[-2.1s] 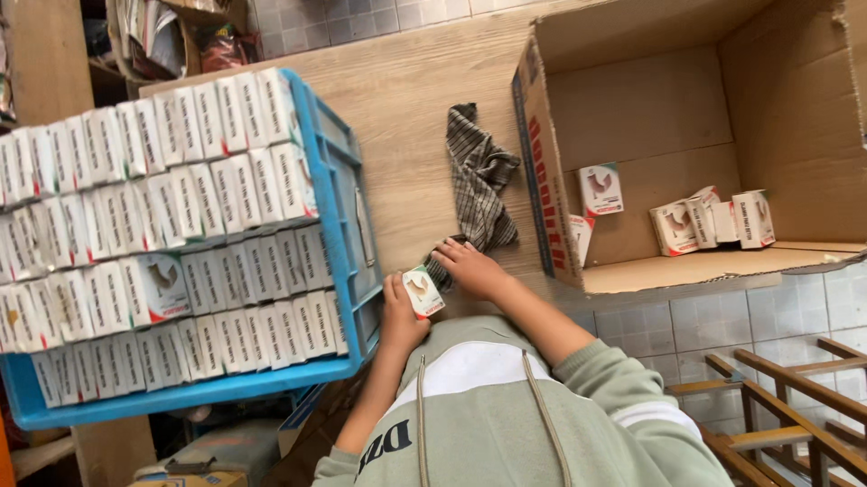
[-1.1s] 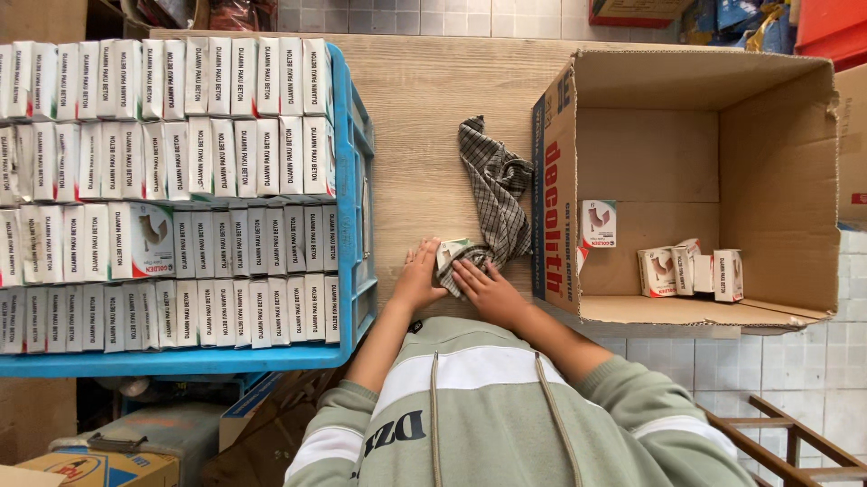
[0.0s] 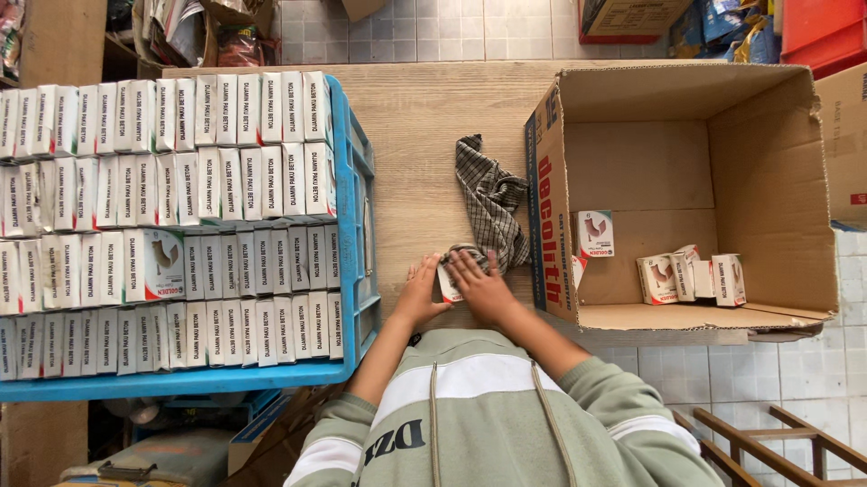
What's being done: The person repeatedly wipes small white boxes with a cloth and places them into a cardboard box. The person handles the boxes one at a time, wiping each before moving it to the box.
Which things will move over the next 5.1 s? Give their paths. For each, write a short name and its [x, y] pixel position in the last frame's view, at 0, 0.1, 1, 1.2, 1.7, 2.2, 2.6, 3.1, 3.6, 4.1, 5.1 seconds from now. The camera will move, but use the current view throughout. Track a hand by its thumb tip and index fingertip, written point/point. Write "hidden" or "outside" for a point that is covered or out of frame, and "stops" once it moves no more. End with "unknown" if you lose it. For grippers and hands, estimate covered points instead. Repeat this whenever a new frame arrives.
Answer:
small white box with rooster picture: [451, 279] [451, 275] [451, 272] [454, 278] [452, 279] [450, 279] [441, 279] [438, 271] [437, 266] stops
right hand: [478, 294]/[448, 266] [465, 307]/[440, 288] [462, 307]/[438, 292] [485, 296]/[457, 270] [468, 291]/[448, 267] [457, 297]/[437, 272] [498, 283]/[477, 253] [450, 289]/[432, 260] [463, 303]/[435, 284] stops

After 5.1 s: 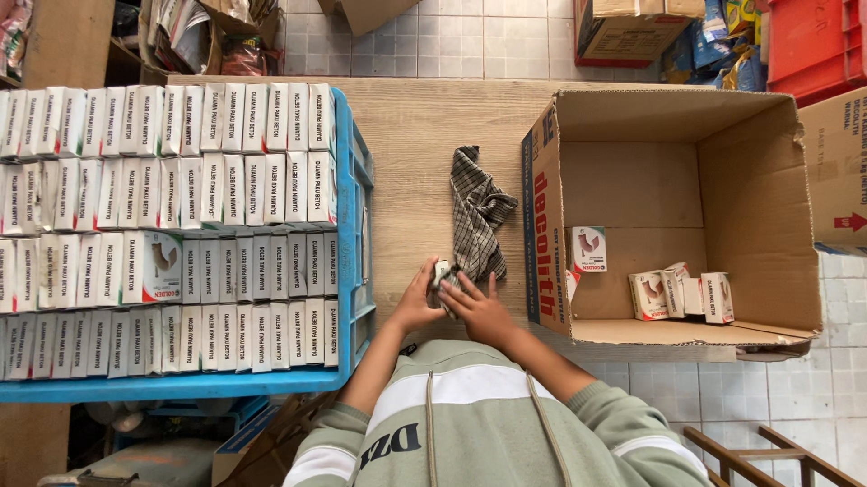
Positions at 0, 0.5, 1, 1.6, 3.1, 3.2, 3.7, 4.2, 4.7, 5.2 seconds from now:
small white box with rooster picture: [442, 277] [443, 282] [435, 283] [433, 295] [440, 284] [443, 288] [443, 289] [441, 292] [444, 290] [440, 279]
left hand: [448, 313]/[438, 257] [451, 317]/[440, 257] [433, 320]/[420, 268] [433, 317]/[421, 269] [436, 318]/[426, 269] [438, 319]/[428, 267] [439, 320]/[430, 266] [440, 320]/[431, 267] [442, 322]/[437, 262] [446, 311]/[440, 256]
right hand: [465, 314]/[437, 294] [474, 316]/[449, 309] [449, 314]/[432, 300] [451, 305]/[427, 282] [468, 324]/[433, 302] [478, 317]/[444, 286] [474, 315]/[445, 282] [468, 308]/[440, 278] [489, 304]/[473, 293] [455, 305]/[428, 277]

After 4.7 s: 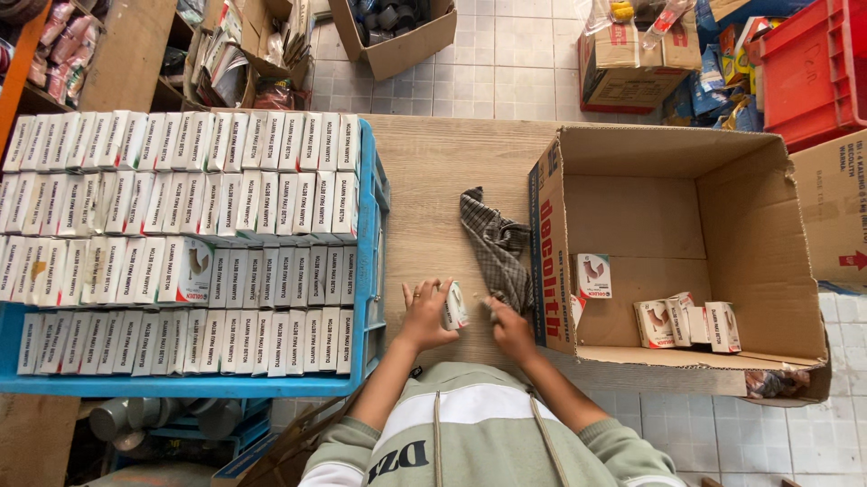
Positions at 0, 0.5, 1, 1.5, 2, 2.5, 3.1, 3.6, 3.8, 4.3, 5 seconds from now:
small white box with rooster picture: [455, 306] [451, 296] [451, 298] [452, 291] [453, 297] [463, 291] [464, 292] [463, 298] [462, 297] [473, 304] [202, 263]
left hand: [453, 336]/[449, 278] [457, 326]/[452, 274] [455, 329]/[452, 273] [453, 325]/[450, 271] [457, 327]/[454, 271] [455, 331]/[444, 276] [456, 329]/[448, 280] [456, 330]/[449, 280] [455, 330]/[446, 280] [468, 347]/[441, 283] [186, 306]/[171, 285]
right hand: [497, 322]/[482, 311] [465, 322]/[440, 293] [471, 328]/[447, 293] [477, 335]/[447, 305] [482, 334]/[461, 317] [473, 328]/[452, 296] [480, 334]/[452, 305] [488, 333]/[459, 300] [478, 330]/[452, 296] [463, 346]/[483, 273] [195, 306]/[157, 263]

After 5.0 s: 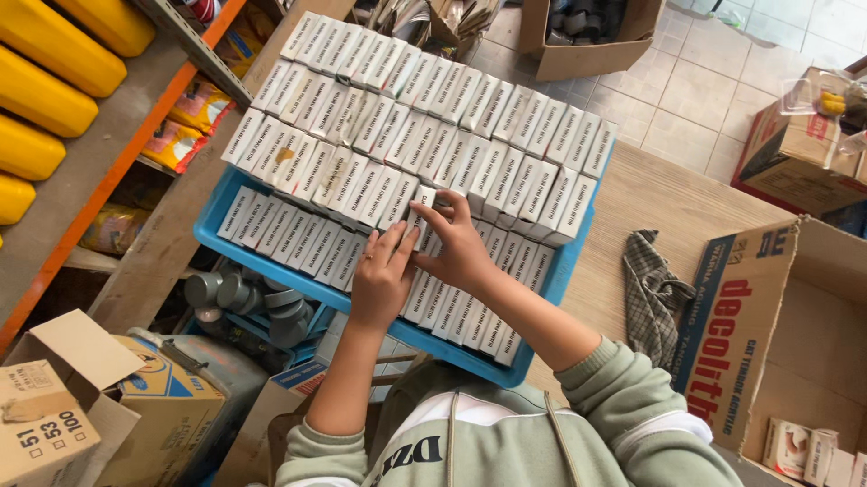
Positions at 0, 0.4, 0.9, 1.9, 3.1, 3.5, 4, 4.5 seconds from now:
small white box with rooster picture: hidden hidden hidden [776, 389] [791, 363] [581, 343] [579, 350] [575, 348]
left hand: [415, 252]/[419, 230] [407, 246]/[409, 215] [419, 265]/[416, 214] [758, 399]/[789, 365] [781, 390]/[847, 330] [577, 369]/[588, 316] stops
right hand: [417, 254]/[413, 204] [414, 250]/[414, 196] [434, 261]/[426, 209] [822, 442]/[823, 377] [814, 418]/outside [613, 391]/[609, 357] [582, 382]/[592, 339] [578, 367]/[580, 332]

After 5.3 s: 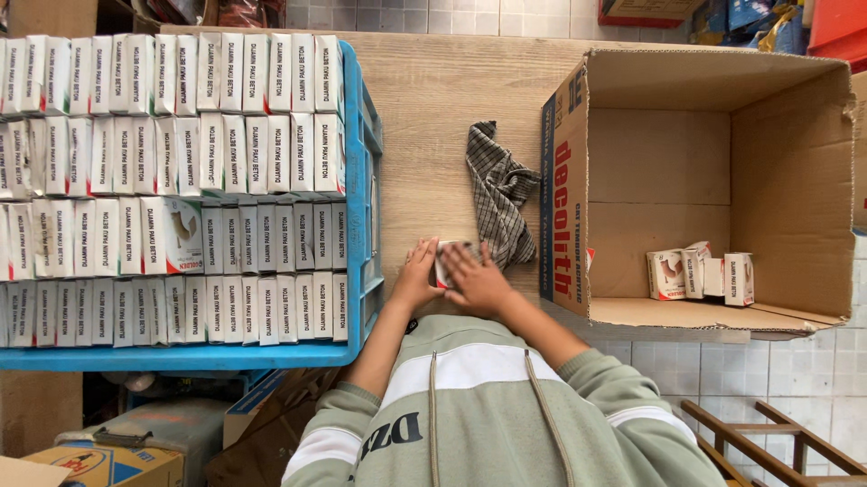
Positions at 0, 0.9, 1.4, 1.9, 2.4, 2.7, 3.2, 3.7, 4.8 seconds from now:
small white box with rooster picture: [448, 264] [460, 246] [460, 249] [461, 249] [454, 243] [460, 235] [458, 235] [456, 243] [447, 252]
left hand: [445, 293]/[438, 237] [447, 276]/[443, 222] [446, 278]/[444, 222] [450, 280]/[445, 223] [461, 275]/[455, 214] [458, 273]/[458, 213] [460, 273]/[458, 211] [458, 272]/[456, 211] [450, 278]/[438, 227]
right hand: [441, 294]/[438, 257] [457, 298]/[445, 267] [467, 293]/[452, 260] [480, 279]/[461, 266] [468, 269]/[450, 232] [481, 298]/[459, 253] [482, 280]/[459, 243] [473, 274]/[451, 227] [456, 279]/[444, 236]

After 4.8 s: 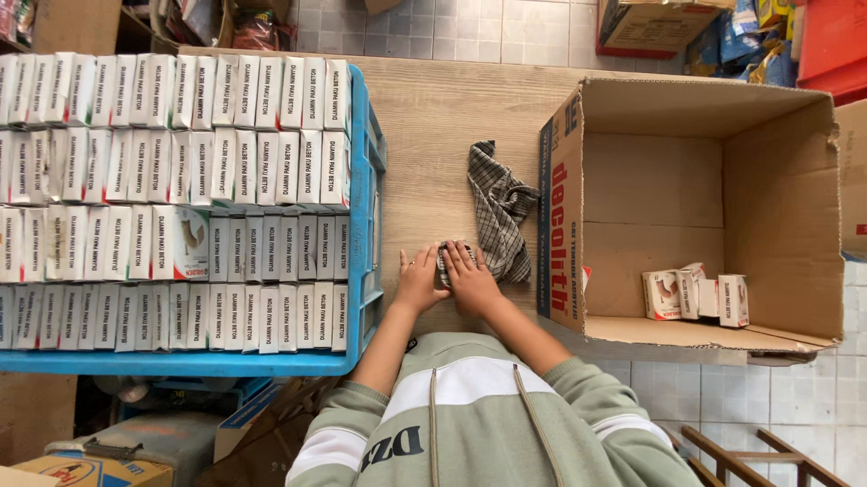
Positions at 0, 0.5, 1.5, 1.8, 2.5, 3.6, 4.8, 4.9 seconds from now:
small white box with rooster picture: [446, 268] [452, 259] [455, 264] [455, 261] [452, 270] [448, 259] [454, 249] [457, 251]
right hand: [454, 294]/[444, 252] [457, 296]/[438, 261] [486, 306]/[452, 273] [468, 309]/[440, 276] [503, 279]/[489, 251] [467, 282]/[445, 246] [453, 282]/[443, 255] [462, 297]/[440, 268]

